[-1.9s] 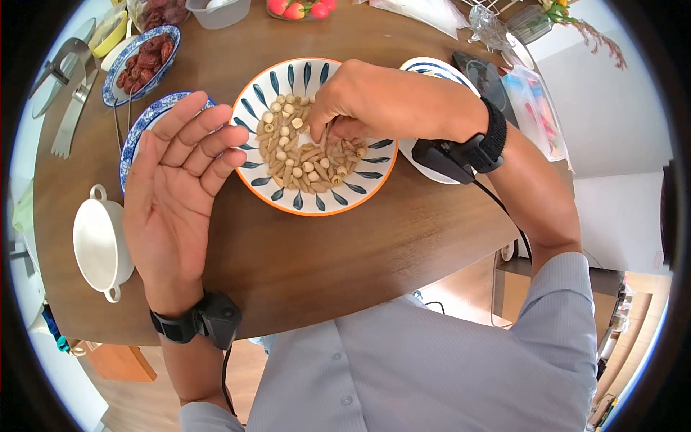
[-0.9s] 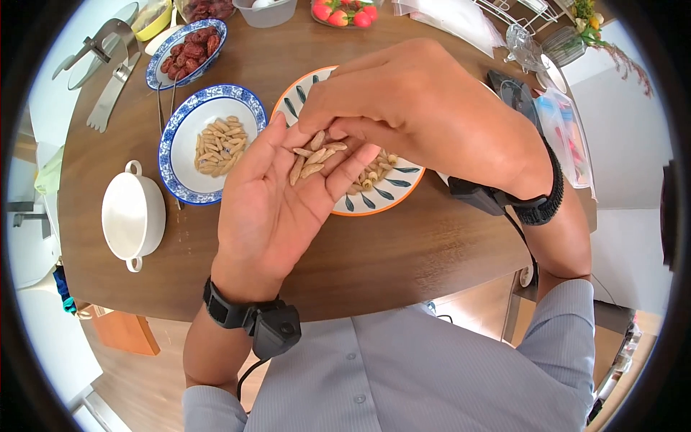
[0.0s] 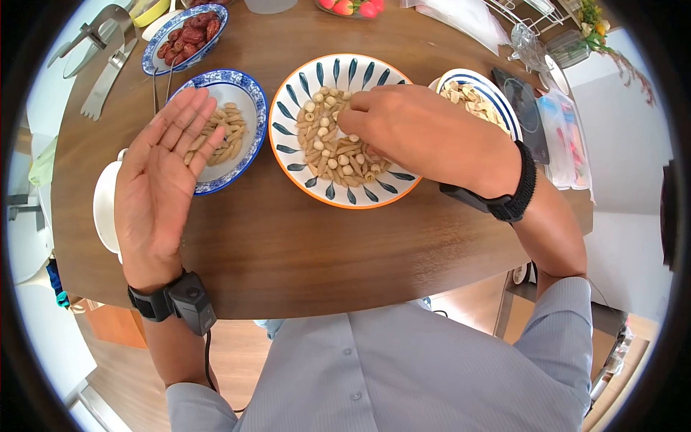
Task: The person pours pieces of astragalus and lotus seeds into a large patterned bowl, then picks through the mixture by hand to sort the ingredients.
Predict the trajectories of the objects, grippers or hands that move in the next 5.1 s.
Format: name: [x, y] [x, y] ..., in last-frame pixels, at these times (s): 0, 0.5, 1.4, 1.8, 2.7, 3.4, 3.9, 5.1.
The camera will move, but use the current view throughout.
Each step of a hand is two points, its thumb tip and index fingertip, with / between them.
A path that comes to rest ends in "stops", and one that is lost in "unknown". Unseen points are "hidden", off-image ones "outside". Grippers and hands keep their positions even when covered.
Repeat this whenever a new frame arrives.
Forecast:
left hand: [153, 118]/[193, 94] [158, 113]/[207, 80] [218, 106]/[272, 81] [232, 113]/[303, 87] [151, 124]/[189, 97] [167, 124]/[212, 86] [229, 123]/[294, 99] [184, 130]/[217, 91]
right hand: [378, 136]/[368, 124] [361, 146]/[345, 138] [380, 114]/[372, 107] [337, 115]/[332, 95] [364, 135]/[350, 127] [366, 129]/[369, 123] [320, 115]/[320, 102] [373, 136]/[364, 128]

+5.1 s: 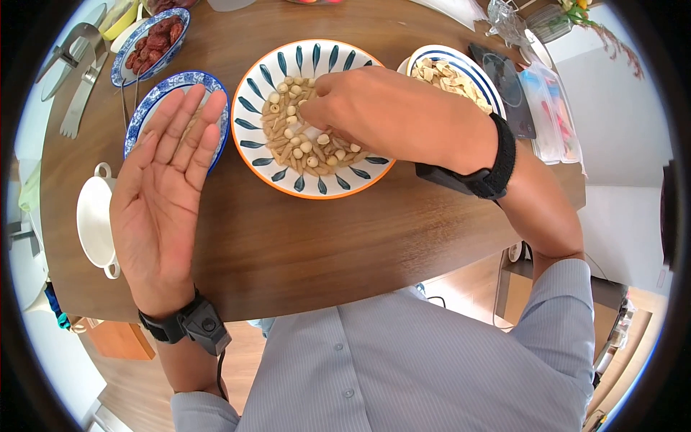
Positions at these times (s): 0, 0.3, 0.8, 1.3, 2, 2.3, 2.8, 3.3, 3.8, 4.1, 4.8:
bunch of slender beige root pieces: hidden hidden hidden [253, 153] [194, 151] [153, 148] [166, 147] [160, 142] [161, 138] [169, 136] hidden
left hand: [144, 139]/[176, 94] [143, 132]/[188, 93] [201, 116]/[271, 89] [219, 118]/[266, 92] [161, 121]/[221, 82] [132, 131]/[170, 97] [151, 131]/[181, 86] [152, 137]/[175, 88] [159, 139]/[177, 87] [146, 131]/[170, 90] [219, 114]/[271, 87]
right hand: [340, 121]/[330, 114] [344, 114]/[345, 111] [345, 105]/[336, 81] [278, 120]/[257, 111] [363, 95]/[352, 85] [350, 109]/[339, 103] [347, 113]/[350, 105] [360, 115]/[343, 104] [352, 116]/[348, 104] [351, 98]/[350, 91] [317, 89]/[310, 89]

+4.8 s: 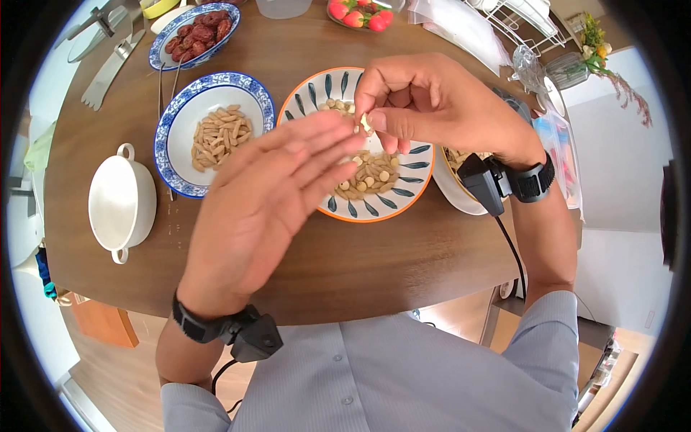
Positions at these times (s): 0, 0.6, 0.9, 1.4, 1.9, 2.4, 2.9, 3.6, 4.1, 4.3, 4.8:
small pale astragalus slice: [366, 124] [333, 152] [414, 122] hidden hidden hidden hidden hidden hidden hidden hidden
bunch of slender beige root pieces: hidden [322, 159] [309, 157] [204, 140] hidden hidden hidden hidden hidden hidden hidden
bunch of slender beige root pieces: hidden hidden hidden hidden hidden hidden hidden hidden [289, 140] [239, 125] hidden
left hand: [285, 128]/[327, 110] [310, 111]/[353, 108] [302, 129]/[347, 105] [205, 124]/[230, 95] [180, 113]/[222, 80] [209, 116]/[258, 92] [240, 101]/[287, 84] [232, 97]/[287, 79] [224, 103]/[299, 87] [205, 95]/[267, 68] unknown
right hand: [373, 123]/[363, 120] [356, 146]/[348, 135] [429, 126]/[425, 116] [477, 124]/[474, 116] [378, 126]/[380, 117] [379, 127]/[374, 115] [381, 126]/[377, 126] [392, 130]/[390, 123] [301, 111]/[293, 83] [368, 91]/[359, 72] [392, 139]/[377, 130]

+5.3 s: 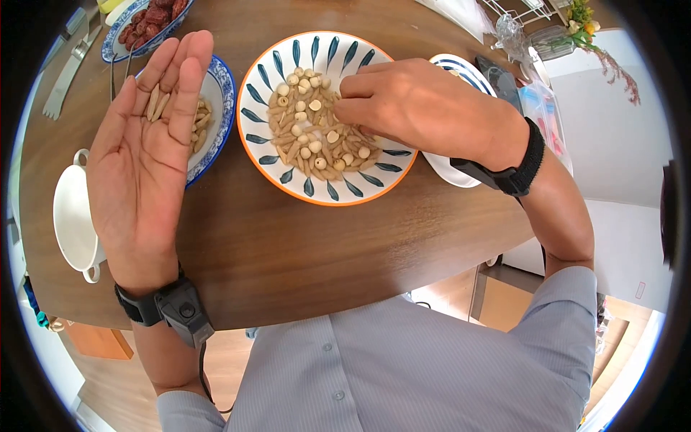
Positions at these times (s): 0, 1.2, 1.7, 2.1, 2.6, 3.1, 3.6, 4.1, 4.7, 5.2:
bunch of slender beige root pieces: hidden [214, 116] [203, 112] [137, 114] hidden hidden hidden hidden hidden hidden
flat yellowish astragalus slice: hidden hidden hidden hidden hidden hidden hidden hidden [406, 109] [465, 98]
right hand: [373, 116]/[361, 108] [274, 68]/[255, 42] [250, 59]/[201, 38] [347, 155]/[340, 130] [363, 134]/[342, 125] [366, 136]/[353, 120] [359, 143]/[352, 127] [357, 123]/[353, 117] [411, 108]/[407, 105] [469, 94]/[466, 93]

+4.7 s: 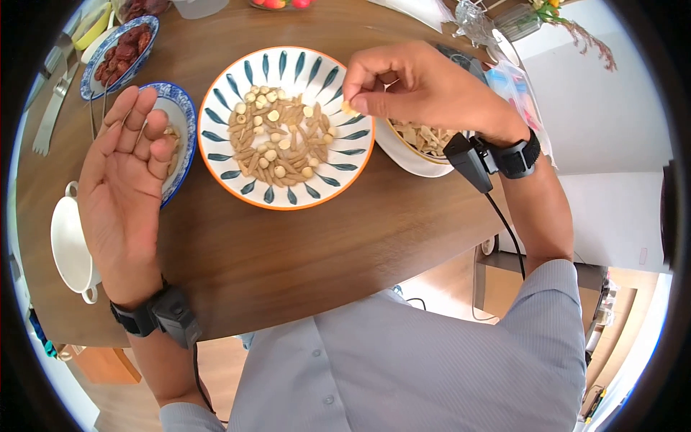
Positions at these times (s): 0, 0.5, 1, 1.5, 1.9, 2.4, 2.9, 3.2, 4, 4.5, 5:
flat yellowish astragalus slice: [350, 108] [416, 87] hidden hidden hidden hidden hidden hidden hidden hidden hidden
bunch of slender beige root pieces: hidden hidden hidden hidden hidden [290, 107] [192, 141] [180, 137] [128, 142] hidden hidden
left hand: [110, 132]/[137, 91] [109, 132]/[135, 93] [108, 134]/[135, 93] [107, 131]/[142, 89] [108, 129]/[144, 89] [125, 117]/[181, 77] [129, 115]/[208, 89] [129, 117]/[200, 95] [104, 128]/[133, 104] [111, 130]/[137, 87] [109, 129]/[139, 86]
right hand: [353, 106]/[351, 104] [419, 83]/[418, 82] [339, 144]/[331, 134] [321, 140]/[312, 136] [319, 134]/[314, 129] [301, 100]/[292, 95] [195, 119]/[173, 117] [191, 109]/[166, 110] [302, 156]/[296, 142] [302, 165]/[291, 144] [295, 157]/[284, 143]

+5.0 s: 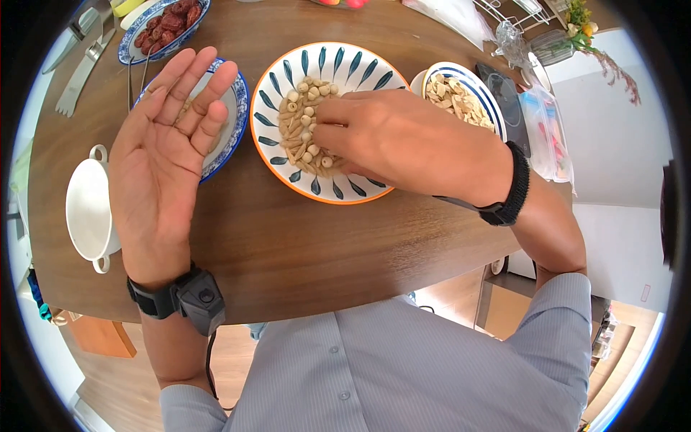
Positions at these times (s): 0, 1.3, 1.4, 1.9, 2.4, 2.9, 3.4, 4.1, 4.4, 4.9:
bunch of slender beige root pieces: hidden [342, 72] [296, 65] [225, 115] [165, 126] hidden hidden hidden hidden hidden
bunch of slender beige root pieces: hidden hidden hidden hidden hidden hidden hidden hidden [341, 101] [225, 112]
left hand: [155, 92]/[192, 55] [188, 77]/[261, 59] [195, 79]/[276, 66] [189, 78]/[264, 60] [132, 101]/[165, 75] [142, 91]/[175, 57] [140, 92]/[180, 58] [151, 86]/[195, 60] [187, 77]/[253, 56] [172, 89]/[241, 55]
right hand: [347, 152]/[337, 137] [364, 90]/[351, 79] [337, 87]/[314, 75] [322, 74]/[305, 63] [358, 151]/[353, 139] [353, 158]/[350, 145] [352, 153]/[356, 143] [360, 143]/[363, 137] [354, 97]/[346, 91] [306, 76]/[296, 55]

